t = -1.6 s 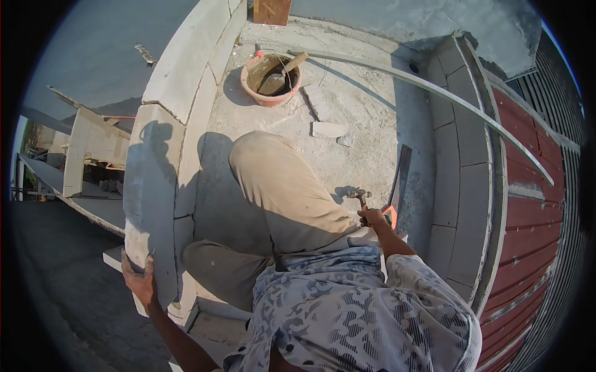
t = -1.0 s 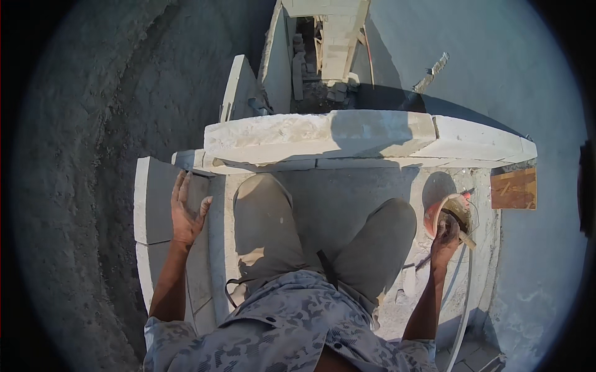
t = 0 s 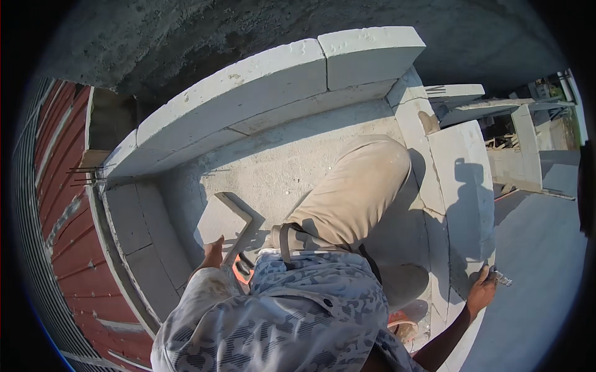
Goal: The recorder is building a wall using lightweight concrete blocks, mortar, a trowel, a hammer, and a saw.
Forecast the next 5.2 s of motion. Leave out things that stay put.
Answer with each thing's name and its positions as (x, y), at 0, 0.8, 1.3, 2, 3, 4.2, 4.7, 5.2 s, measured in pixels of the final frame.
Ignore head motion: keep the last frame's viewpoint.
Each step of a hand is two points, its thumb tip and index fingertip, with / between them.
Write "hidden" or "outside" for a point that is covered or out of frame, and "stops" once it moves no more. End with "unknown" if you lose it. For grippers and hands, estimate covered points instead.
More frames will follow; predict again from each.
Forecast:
hand saw with orange handle: (242, 267) (242, 267) (242, 267) (242, 267) (242, 267) (242, 267) (242, 267) (233, 259)
short white concrete block: (223, 225) (230, 227) (236, 233) (232, 230) (239, 234) hidden hidden (232, 230)
left hand: (222, 236)/(211, 239) (229, 211)/(218, 200) (242, 229)/(257, 204) (244, 221)/(230, 207) (245, 256)/(235, 254) (370, 25)/(368, 10) (368, 13)/(366, 9) (379, 17)/(373, 13)
right hand: (487, 267)/(493, 271) (482, 271)/(488, 281) (482, 265)/(488, 278) (479, 264)/(488, 277) (487, 265)/(493, 272) (333, 287)/(336, 292) (295, 307)/(291, 307) (262, 267)/(257, 270)

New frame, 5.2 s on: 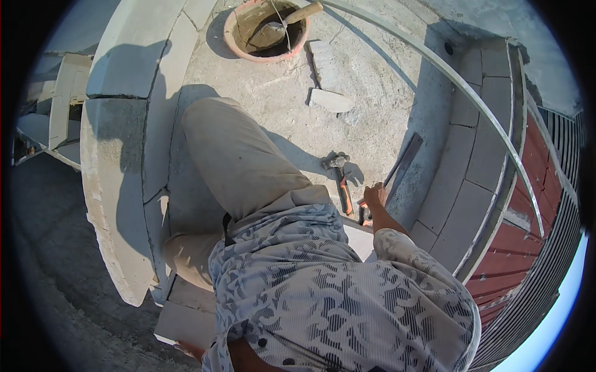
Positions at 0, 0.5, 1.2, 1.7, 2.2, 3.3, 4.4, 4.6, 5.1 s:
hand saw with orange handle: (395, 179) (389, 196) (364, 205) (138, 120) hidden (122, 331) (124, 338) stops
right hand: (369, 188)/(376, 187) (369, 189)/(371, 195) (387, 146)/(389, 151) (444, 63)/(448, 65) unknown

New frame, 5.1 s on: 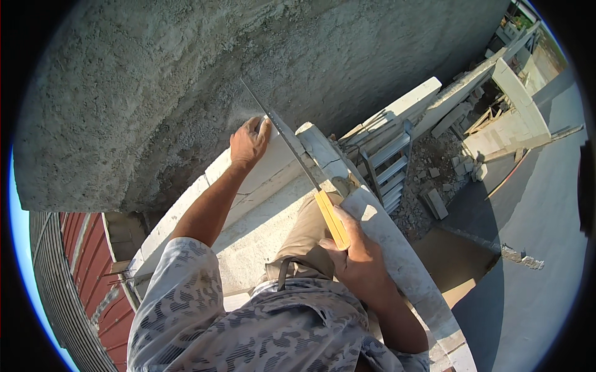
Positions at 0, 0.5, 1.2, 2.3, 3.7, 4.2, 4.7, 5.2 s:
hand saw with orange handle: (301, 164) (311, 179) (294, 143) (298, 161) (293, 136) (302, 162) (318, 182) (302, 165)
right hand: (327, 254)/(340, 220) (338, 267)/(350, 233) (316, 228)/(327, 193) (320, 224)/(338, 192) (316, 186)/(331, 161) (324, 233)/(343, 195) (332, 259)/(349, 217) (321, 220)/(341, 188)

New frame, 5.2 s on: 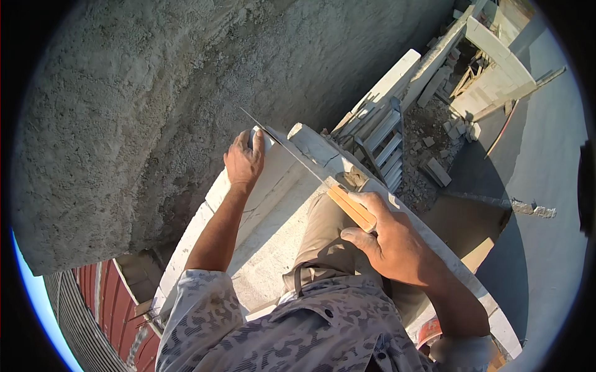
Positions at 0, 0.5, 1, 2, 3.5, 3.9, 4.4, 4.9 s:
hand saw with orange handle: (313, 173) (309, 147) (312, 159) (326, 174) (306, 158) (311, 163) (332, 172) (311, 165)
right hand: (344, 225)/(356, 188) (334, 192)/(346, 164) (346, 213)/(348, 185) (361, 224)/(358, 199) (344, 215)/(339, 192) (335, 223)/(333, 192) (357, 238)/(361, 208) (350, 211)/(357, 186)

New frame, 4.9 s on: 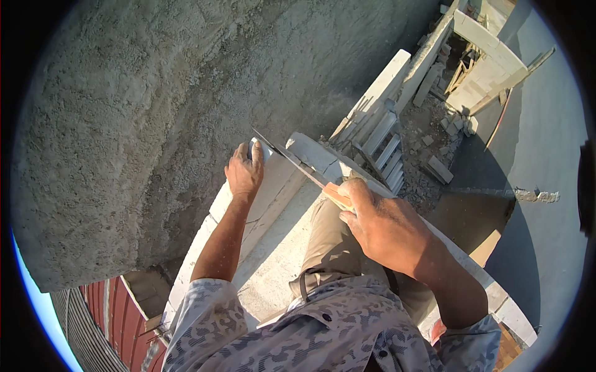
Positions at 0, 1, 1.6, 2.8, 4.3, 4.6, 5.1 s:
hand saw with orange handle: (305, 173) (310, 173) (304, 168) (311, 180) (307, 179) (297, 157) (314, 179)
left hand: (257, 143)/(243, 144) (258, 144)/(245, 146) (260, 142)/(246, 144) (258, 143)/(245, 143) (260, 143)/(251, 143) (266, 140)/(256, 140) (261, 142)/(251, 144)
right hand: (347, 215)/(352, 189) (352, 225)/(350, 200) (340, 208)/(341, 192) (349, 221)/(347, 196) (351, 219)/(347, 201) (331, 194)/(329, 183) (355, 227)/(356, 208)

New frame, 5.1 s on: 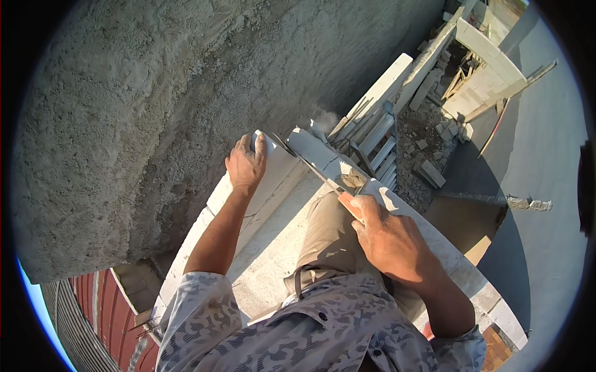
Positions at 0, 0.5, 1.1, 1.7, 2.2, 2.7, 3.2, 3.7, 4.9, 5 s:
hand saw with orange handle: (319, 174) (317, 169) (306, 162) (302, 162) (318, 175) (496, 219) (485, 367) (433, 368) (398, 356) (397, 354)
left hand: (262, 135)/(251, 137) (265, 135)/(247, 135) (264, 136)/(250, 139) (264, 137)/(252, 138) (263, 136)/(252, 137) (265, 129)/(252, 128) (332, 153)/(328, 129) (331, 191)/(322, 167) (320, 158)/(330, 138) (316, 159)/(329, 141)
right hand: (358, 224)/(361, 204) (356, 198)/(362, 180) (333, 177)/(337, 161) (341, 178)/(340, 163) (360, 213)/(357, 189) (494, 325)/(513, 312) outside outside (365, 371)/outside (363, 370)/outside

